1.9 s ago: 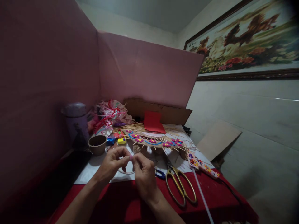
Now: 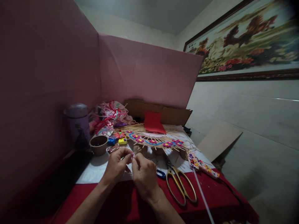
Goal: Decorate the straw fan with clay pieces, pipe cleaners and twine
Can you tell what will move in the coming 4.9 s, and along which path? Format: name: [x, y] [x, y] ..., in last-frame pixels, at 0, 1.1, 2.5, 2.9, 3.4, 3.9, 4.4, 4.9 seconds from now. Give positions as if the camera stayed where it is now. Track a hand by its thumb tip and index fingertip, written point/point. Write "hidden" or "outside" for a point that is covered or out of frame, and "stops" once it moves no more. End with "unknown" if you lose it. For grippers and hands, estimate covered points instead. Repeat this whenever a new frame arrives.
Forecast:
left hand: [135, 153]/[133, 157] [131, 159]/[131, 161] [134, 154]/[133, 157] stops

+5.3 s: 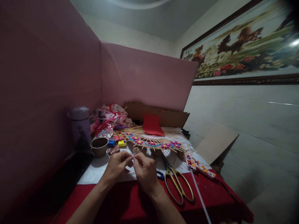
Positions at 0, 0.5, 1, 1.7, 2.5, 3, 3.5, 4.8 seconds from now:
pink knotted twine: [133, 157] [132, 158] [132, 160] [135, 156] [135, 158] [135, 157] [138, 163] [131, 157]
left hand: [136, 157]/[134, 160] [135, 157]/[132, 163] [135, 159]/[131, 166] [136, 157]/[136, 161] [135, 159]/[135, 163] [136, 158]/[136, 157] [139, 165]/[138, 165] [133, 154]/[131, 156]
right hand: [135, 159]/[133, 164] [135, 159]/[132, 163] [135, 160]/[135, 166] [136, 156]/[136, 163] [136, 158]/[136, 166] [138, 155]/[136, 161] [140, 154]/[137, 157] [135, 162]/[129, 162]

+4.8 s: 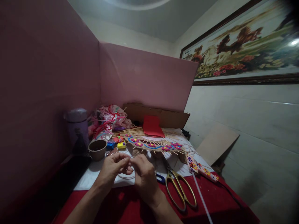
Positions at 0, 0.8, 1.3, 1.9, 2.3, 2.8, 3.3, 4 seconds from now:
pink knotted twine: [130, 161] [133, 161] [134, 161] [132, 162] [132, 162] [133, 161] [135, 161] [135, 164]
left hand: [132, 157]/[130, 159] [135, 160]/[133, 160] [134, 160]/[134, 159] [133, 161]/[131, 162] [134, 163]/[131, 165] [133, 162]/[130, 158] [135, 159]/[136, 164] [138, 166]/[136, 170]
right hand: [134, 166]/[128, 166] [137, 161]/[133, 164] [136, 160]/[134, 163] [136, 162]/[132, 165] [138, 162]/[131, 162] [138, 161]/[134, 162] [140, 160]/[136, 161] [137, 162]/[135, 160]

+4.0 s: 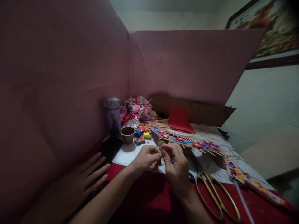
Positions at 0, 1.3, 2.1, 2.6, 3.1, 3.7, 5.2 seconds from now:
pink knotted twine: [162, 152] [168, 151] [163, 152] [167, 153] [163, 150] stops
left hand: [165, 155]/[162, 158] [169, 151]/[167, 153] [164, 153]/[164, 158] [169, 154]/[166, 158] [165, 148]/[162, 153] [164, 148]/[162, 155] [164, 151]/[163, 155]
right hand: [164, 151]/[162, 148] [171, 149]/[167, 149] [167, 151]/[164, 150] [171, 151]/[168, 148] [168, 149]/[165, 150] [167, 150]/[164, 152] [168, 153]/[162, 154]

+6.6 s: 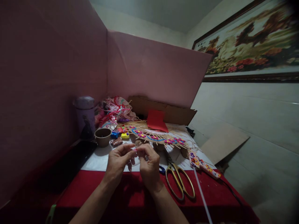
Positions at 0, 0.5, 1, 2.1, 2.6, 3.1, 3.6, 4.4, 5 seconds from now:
gold-handled scissors: [177, 174] [177, 174] [177, 174] [177, 174] [177, 174] [177, 174] [174, 170] [177, 201] [159, 187]
pink knotted twine: [135, 151] [136, 150] [138, 151] [136, 149] [136, 150] [137, 149] [140, 150] [140, 151] [146, 159]
left hand: [137, 150]/[137, 149] [137, 150]/[134, 153] [140, 151]/[139, 153] [136, 149]/[136, 146] [136, 147]/[137, 148] [138, 150]/[136, 148] [139, 150]/[137, 147] [139, 150]/[136, 151] [144, 158]/[141, 161]
right hand: [141, 152]/[136, 154] [140, 151]/[137, 152] [141, 150]/[139, 150] [142, 151]/[137, 151] [140, 148]/[139, 154] [141, 143]/[138, 151] [182, 180]/[175, 173] outside/[173, 207] [147, 216]/[155, 195]

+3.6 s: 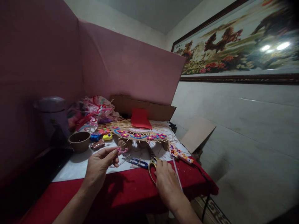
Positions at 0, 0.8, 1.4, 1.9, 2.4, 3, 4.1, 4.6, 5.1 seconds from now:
gold-handled scissors: [156, 164] [156, 192] [138, 183] [139, 182] [135, 194] [137, 191] [162, 176] [157, 161] [157, 162]
pink knotted twine: [121, 151] [121, 152] [126, 160] [130, 161] [123, 173] [124, 168] [129, 164] [129, 156] [124, 144]
left hand: [119, 151]/[119, 149] [120, 151]/[117, 152] [124, 159]/[121, 162] [128, 160]/[125, 165] [125, 171]/[122, 177] [126, 167]/[122, 172] [130, 163]/[130, 162] [128, 153]/[128, 152] [123, 141]/[124, 139]
right hand: [163, 172]/[156, 167] outside/[153, 198] [127, 214]/[137, 191] [131, 212]/[137, 193] [127, 217]/[130, 209] [133, 208]/[134, 204] [167, 180]/[165, 174] [151, 160]/[151, 162] [127, 147]/[123, 146]

